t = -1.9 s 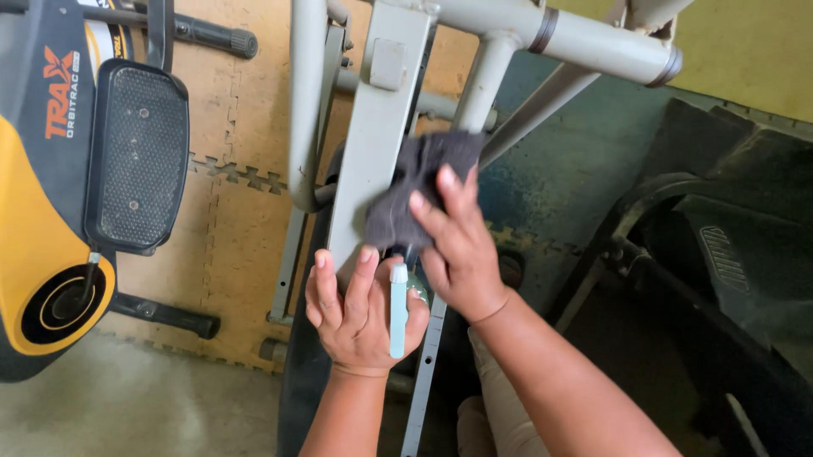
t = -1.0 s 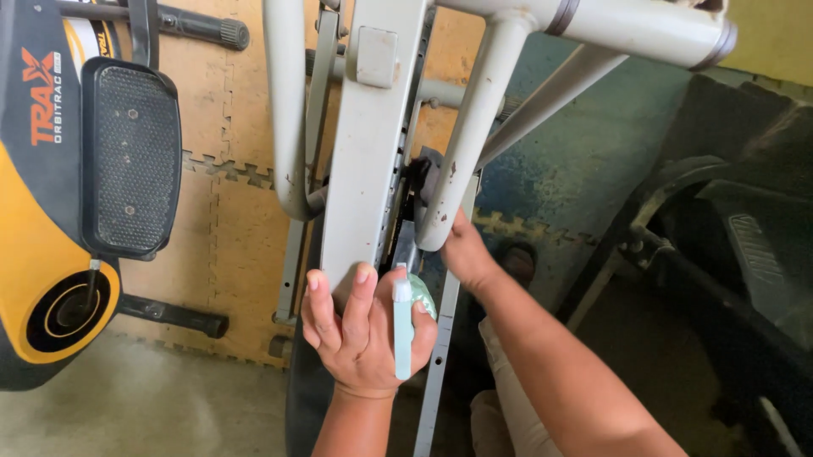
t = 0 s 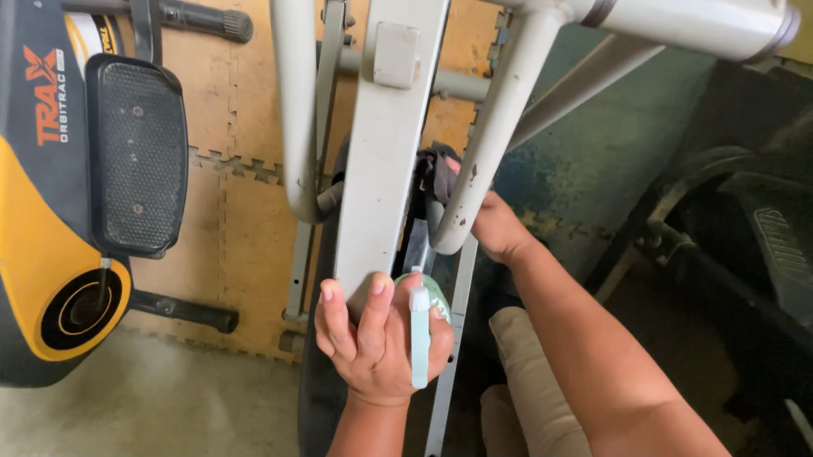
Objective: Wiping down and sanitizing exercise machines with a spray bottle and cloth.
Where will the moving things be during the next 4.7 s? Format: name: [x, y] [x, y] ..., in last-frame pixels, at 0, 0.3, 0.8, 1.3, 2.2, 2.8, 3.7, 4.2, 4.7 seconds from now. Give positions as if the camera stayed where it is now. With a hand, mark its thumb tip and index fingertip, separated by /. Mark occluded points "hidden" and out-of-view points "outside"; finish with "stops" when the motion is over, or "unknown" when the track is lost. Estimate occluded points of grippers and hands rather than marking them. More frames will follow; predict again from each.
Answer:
mint green spray bottle: [422, 325] [425, 331] [422, 334] [422, 330] [428, 335] [437, 330] [514, 400] [494, 328] [505, 327]
dark gray cloth: [443, 175] [449, 193] [442, 195] [436, 197] [494, 235] [563, 126] [611, 62] [537, 144] [530, 201]
left hand: [429, 311]/[403, 277] [428, 311]/[398, 280] [425, 306]/[406, 281] [425, 310]/[405, 278] [436, 317]/[404, 282] [443, 312]/[413, 273] [516, 373]/[506, 340] [498, 317]/[491, 289] [510, 312]/[504, 286]
right hand: [449, 206]/[447, 164] [451, 234]/[446, 215] [437, 204]/[443, 185] [441, 220]/[441, 192] [510, 249]/[507, 231] [550, 143]/[584, 102] [595, 136]/[562, 95] [505, 184]/[490, 156] [542, 202]/[542, 188]

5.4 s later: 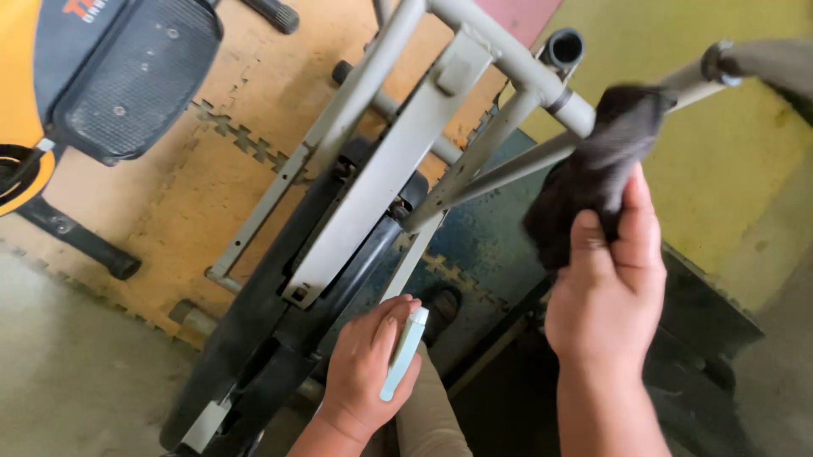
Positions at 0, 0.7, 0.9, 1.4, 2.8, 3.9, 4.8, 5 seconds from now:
mint green spray bottle: [403, 353] [352, 392] [346, 416] [299, 416] [117, 404] [134, 411] [122, 418] [126, 421]
dark gray cloth: [594, 171] [396, 249] [389, 316] [252, 278] [317, 161] [344, 199] [353, 146] [350, 152]
left hand: [411, 349]/[414, 302] [363, 385]/[352, 344] [356, 410]/[342, 367] [316, 408]/[283, 368] [183, 347]/[153, 305] [201, 355]/[170, 305] [210, 364]/[180, 303] [212, 361]/[189, 306]
right hand: [577, 215]/[612, 158] [414, 285]/[388, 254] [414, 331]/[391, 304] [310, 312]/[266, 314] [318, 196]/[313, 183] [328, 251]/[331, 240] [346, 177]/[366, 166] [343, 189]/[359, 183]

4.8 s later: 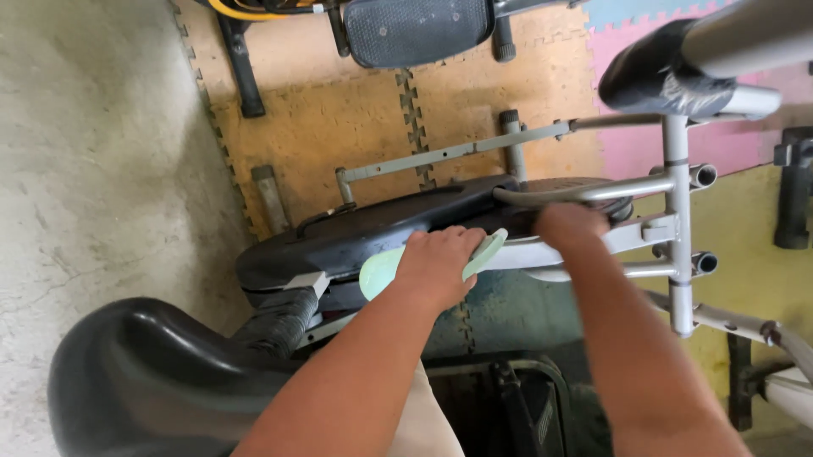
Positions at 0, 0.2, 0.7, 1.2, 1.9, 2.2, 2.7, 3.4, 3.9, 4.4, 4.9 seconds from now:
mint green spray bottle: [391, 269] [390, 272] [386, 270] [388, 271] [470, 255] [479, 251] [514, 290] outside outside hidden hidden
dark gray cloth: [561, 208] [558, 210] [541, 213] [517, 224] [531, 222] [524, 208] [514, 284] outside hidden hidden outside
left hand: [471, 282]/[479, 241] [472, 281]/[478, 245] [468, 281]/[475, 244] [472, 280]/[480, 236] [471, 275]/[485, 236] [477, 273]/[492, 234] [517, 298]/[542, 263] outside outside unknown
right hand: [546, 222]/[552, 221] [537, 226]/[541, 227] [541, 221]/[534, 219] [495, 241]/[491, 229] [535, 223]/[537, 224] [504, 223]/[503, 223] [517, 305]/[511, 289] outside unknown

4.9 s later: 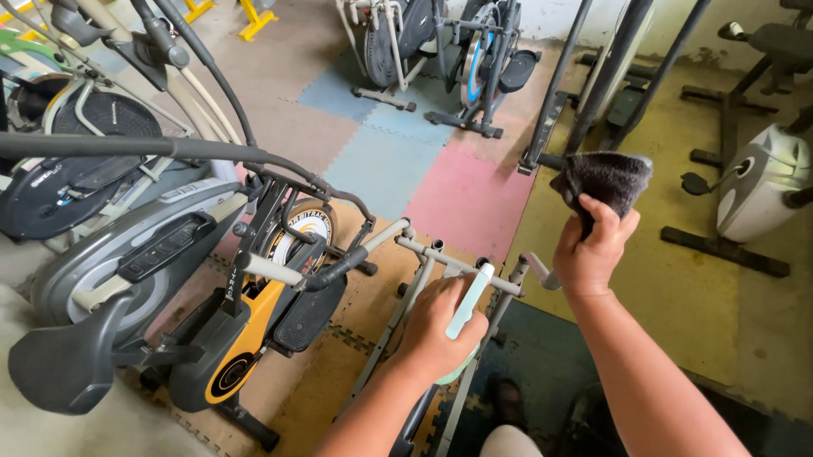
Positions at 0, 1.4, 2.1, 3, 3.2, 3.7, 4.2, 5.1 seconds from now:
mint green spray bottle: [465, 312] [555, 237] [562, 207] [583, 162] [577, 168] [561, 161] [565, 139] [602, 62]
dark gray cloth: [603, 185] [613, 157] [626, 147] [615, 104] [604, 116] [581, 125] [585, 109] [605, 35]
left hand: [475, 312]/[483, 281] [569, 238]/[572, 221] [575, 203]/[577, 182] [600, 151]/[576, 142] [597, 162]/[576, 163] [577, 158]/[562, 139] [580, 128]/[559, 121] [613, 67]/[596, 58]
right hand: [579, 217]/[589, 200] [606, 193]/[609, 175] [660, 172]/[650, 162] [624, 75]/[584, 107] [611, 92]/[577, 123] [588, 110]/[562, 130] [584, 90]/[563, 115] [605, 21]/[597, 37]

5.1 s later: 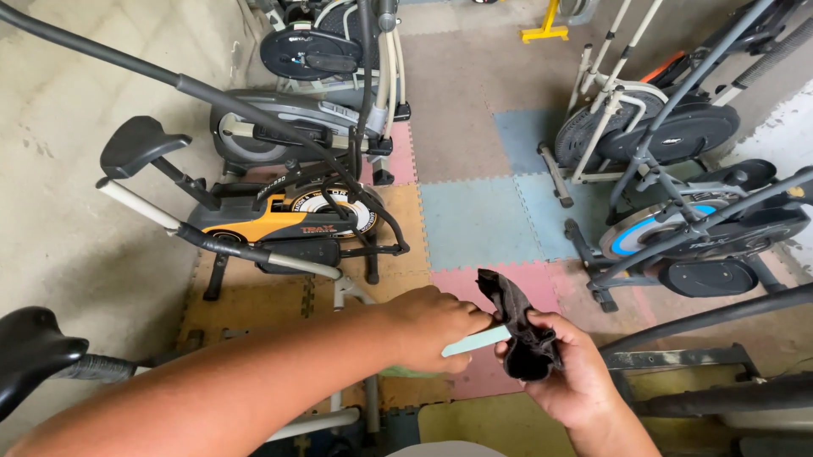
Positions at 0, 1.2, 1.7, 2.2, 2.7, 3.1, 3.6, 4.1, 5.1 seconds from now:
mint green spray bottle: [465, 345] [486, 208] [416, 157] [376, 149] [381, 152] [384, 169] [354, 174] [333, 152] [316, 91]
dark gray cloth: [521, 328] [542, 210] [476, 178] [423, 141] [421, 117] [401, 127] [378, 125] [371, 127] [337, 96]
left hand: [460, 363]/[472, 335] [492, 214]/[514, 198] [423, 158]/[432, 139] [387, 151]/[378, 131] [388, 149]/[365, 137] [389, 164]/[367, 156] [360, 170]/[341, 166] [336, 142]/[321, 137] [304, 83]/[286, 80]
right hand: [536, 315]/[513, 319] [561, 205]/[544, 203] [489, 166]/[483, 166] [434, 121]/[428, 130] [422, 99]/[417, 109] [398, 108]/[389, 118] [377, 106]/[371, 116] [370, 108]/[364, 119] [329, 79]/[326, 87]

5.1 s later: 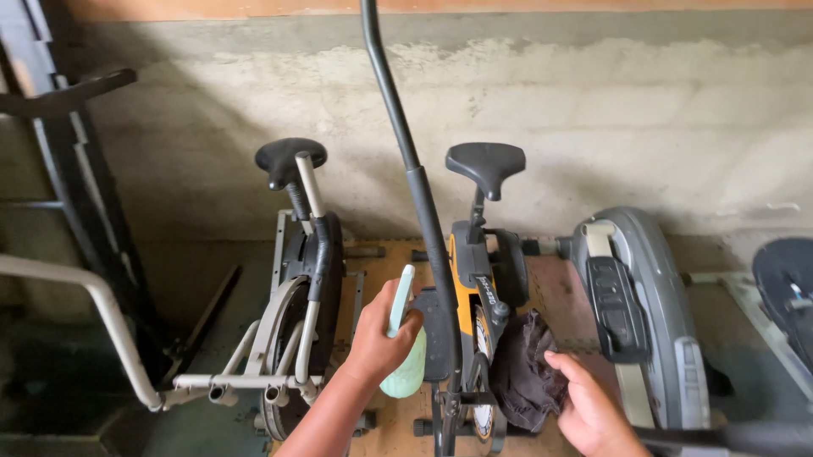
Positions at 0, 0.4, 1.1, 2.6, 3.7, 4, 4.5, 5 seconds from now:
mint green spray bottle: [403, 334] [393, 341] [366, 259] [358, 253] [387, 255] [373, 267] [366, 237] [331, 87]
dark gray cloth: [527, 371] [509, 363] [498, 332] [430, 218] [437, 239] [436, 241] [443, 250] hidden
left hand: [413, 314]/[412, 287] [403, 311]/[401, 293] [376, 245]/[374, 214] [362, 263]/[376, 235] [400, 254]/[406, 217] [385, 262]/[390, 223] [375, 226]/[382, 195] [341, 82]/[353, 59]
right hand: [554, 355]/[544, 351] [530, 344]/[516, 345] [521, 319]/[510, 318] [418, 241]/[420, 224] [428, 276]/[431, 246] [430, 277]/[434, 246] [433, 283]/[441, 254] unknown

